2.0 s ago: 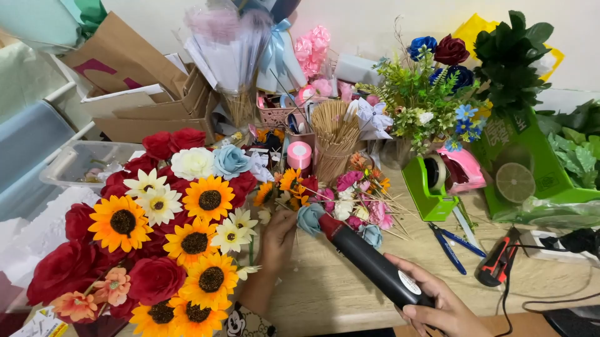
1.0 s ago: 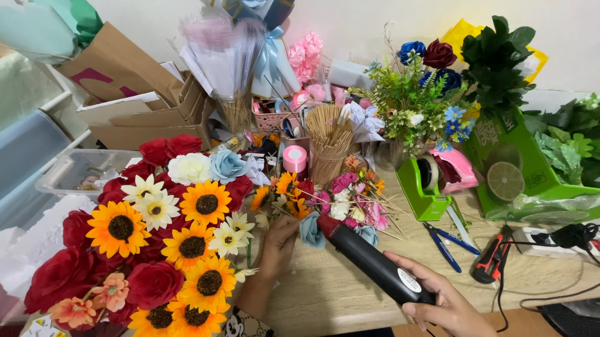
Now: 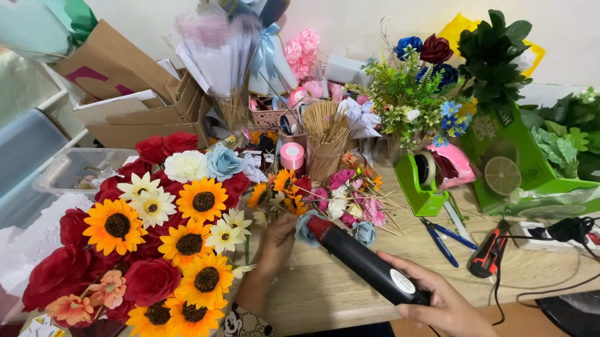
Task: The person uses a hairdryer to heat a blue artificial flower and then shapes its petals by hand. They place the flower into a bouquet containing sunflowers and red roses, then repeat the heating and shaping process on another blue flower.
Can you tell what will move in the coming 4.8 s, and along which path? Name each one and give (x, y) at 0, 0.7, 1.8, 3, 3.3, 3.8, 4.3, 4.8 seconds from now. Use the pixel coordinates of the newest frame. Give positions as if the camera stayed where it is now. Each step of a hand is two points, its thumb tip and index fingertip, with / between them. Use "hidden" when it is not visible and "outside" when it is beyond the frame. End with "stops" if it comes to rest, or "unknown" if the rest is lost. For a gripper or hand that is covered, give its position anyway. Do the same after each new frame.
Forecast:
black heat gun with red nozzle: (367, 263) (365, 265) (371, 275) (353, 273) (356, 267) (348, 253) (365, 257) (362, 281)
light blue artificial rose on a stick: (308, 228) (310, 225) (299, 218) (298, 215) (300, 214) (292, 198) (295, 211) (294, 218)
left hand: (296, 232)/(309, 220) (298, 232)/(310, 224) (292, 223)/(300, 214) (287, 221)/(289, 212) (288, 220)/(287, 210) (293, 223)/(290, 212) (297, 241)/(288, 225) (296, 247)/(285, 229)
right hand: (396, 308)/(381, 257) (394, 310)/(378, 257) (405, 321)/(386, 265) (377, 318)/(366, 264) (378, 312)/(369, 259) (367, 298)/(362, 247) (384, 304)/(380, 251) (387, 328)/(372, 270)

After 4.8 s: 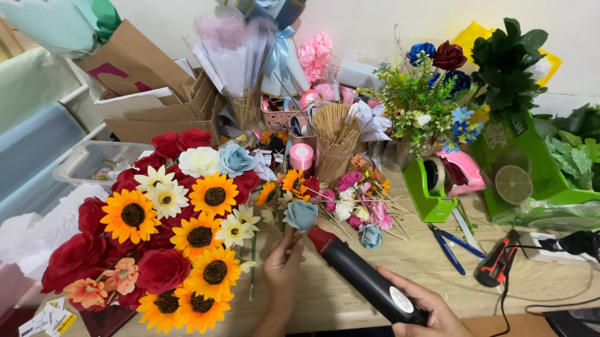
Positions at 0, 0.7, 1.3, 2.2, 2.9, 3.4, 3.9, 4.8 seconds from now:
black heat gun with red nozzle: (367, 279) (370, 273) (362, 274) (360, 277) (373, 284) (373, 276) (389, 300) (394, 296)
light blue artificial rose on a stick: (301, 215) (298, 215) (300, 217) (304, 216) (302, 221) (305, 224) (305, 243) (319, 264)
left hand: (302, 244)/(292, 226) (301, 242)/(290, 227) (295, 243)/(290, 228) (304, 243)/(299, 229) (304, 246)/(294, 229) (301, 246)/(297, 231) (294, 251)/(295, 241) (307, 261)/(312, 254)
right hand: (391, 326)/(378, 269) (390, 320)/(382, 264) (383, 319)/(371, 265) (385, 323)/(373, 269) (399, 330)/(385, 276) (397, 323)/(387, 269) outside/(401, 291) outside/(407, 287)

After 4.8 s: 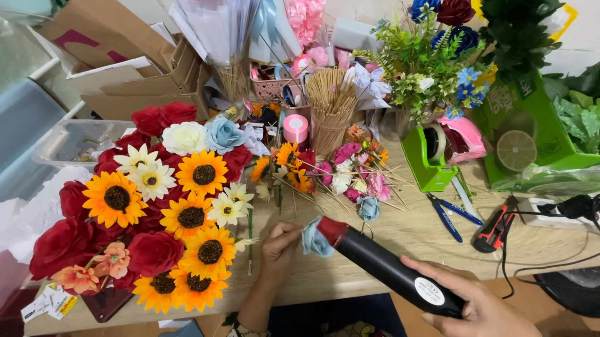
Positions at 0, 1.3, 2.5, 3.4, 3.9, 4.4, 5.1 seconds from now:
black heat gun with red nozzle: (390, 269) (379, 279) (392, 281) (388, 273) (393, 263) (398, 270) (396, 262)
left hand: (302, 236)/(307, 229) (297, 240)/(305, 233) (295, 240)/(305, 237) (299, 246)/(310, 246) (298, 247)/(310, 244) (297, 244)/(304, 246) (303, 246)/(310, 244)
right hand: (425, 317)/(403, 260) (418, 322)/(389, 268) (428, 324)/(401, 268) (429, 317)/(397, 263) (431, 309)/(406, 255) (438, 316)/(408, 263) (429, 306)/(406, 252)

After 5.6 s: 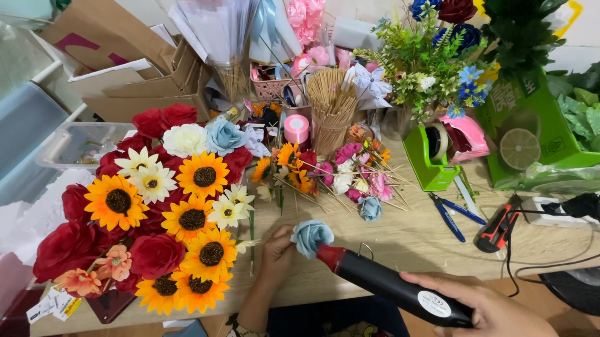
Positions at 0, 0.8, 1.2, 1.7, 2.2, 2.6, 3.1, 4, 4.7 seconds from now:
black heat gun with red nozzle: (394, 287) (396, 284) (394, 261) (394, 258) (371, 243) (349, 233) (346, 225) stops
light blue artificial rose on a stick: (312, 239) (308, 235) (315, 240) (303, 230) (275, 221) (276, 224) (305, 253) (328, 265) (328, 267)
left hand: (300, 240)/(308, 241) (303, 241)/(309, 239) (305, 243)/(313, 241) (301, 239)/(306, 231) (289, 231)/(292, 226) (290, 235)/(289, 227) (309, 260)/(310, 247) (341, 271)/(336, 248) (341, 271)/(335, 248)
right hand: (432, 326)/(403, 273) (434, 325)/(407, 272) (431, 310)/(406, 249) (434, 318)/(407, 251) (398, 281)/(380, 234) (378, 255)/(360, 228) (355, 266)/(353, 206) (349, 268)/(345, 248) (343, 284)/(339, 273)

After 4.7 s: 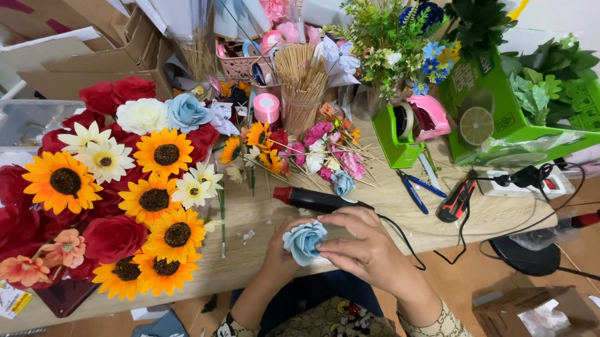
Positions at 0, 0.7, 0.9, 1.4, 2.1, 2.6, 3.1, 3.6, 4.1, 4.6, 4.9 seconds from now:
left hand: (319, 246)/(313, 224) (320, 250)/(320, 223) (323, 262)/(318, 227) (291, 254)/(316, 216) (297, 254)/(312, 212) (295, 253)/(313, 217) (314, 254)/(312, 215) (305, 239)/(310, 211) (304, 237)/(313, 211) (316, 240)/(320, 215) (291, 220)/(318, 228)
right hand: (322, 256)/(317, 246) (330, 238)/(319, 232) (322, 251)/(318, 232) (324, 251)/(325, 244) (324, 244)/(332, 240) (341, 238)/(346, 232) (323, 237)/(325, 229) (320, 242)/(319, 221) (316, 244)/(318, 207) (320, 236)/(311, 208) (317, 235)/(306, 212)

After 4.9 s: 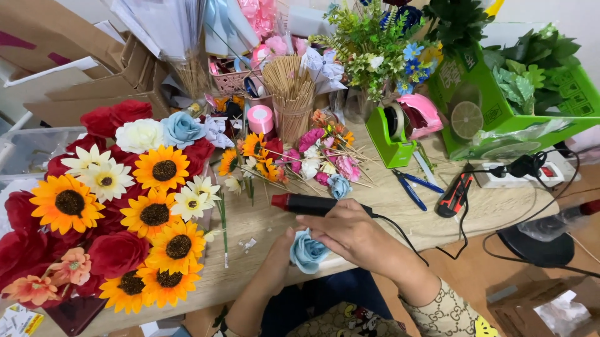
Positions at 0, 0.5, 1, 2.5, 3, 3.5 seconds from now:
light blue artificial rose on a stick: (308, 250) (309, 246) (303, 242) (285, 207) (289, 211) (301, 238)
left hand: (290, 226)/(318, 232) (298, 230)/(323, 234) (277, 234)/(315, 216) (251, 224)/(300, 207) (270, 209)/(252, 183) (315, 257)/(262, 192)
right hand: (314, 238)/(301, 216) (317, 241)/(303, 212) (324, 235)/(320, 205) (305, 245)/(299, 229) (315, 253)/(306, 243) (319, 252)/(313, 251)

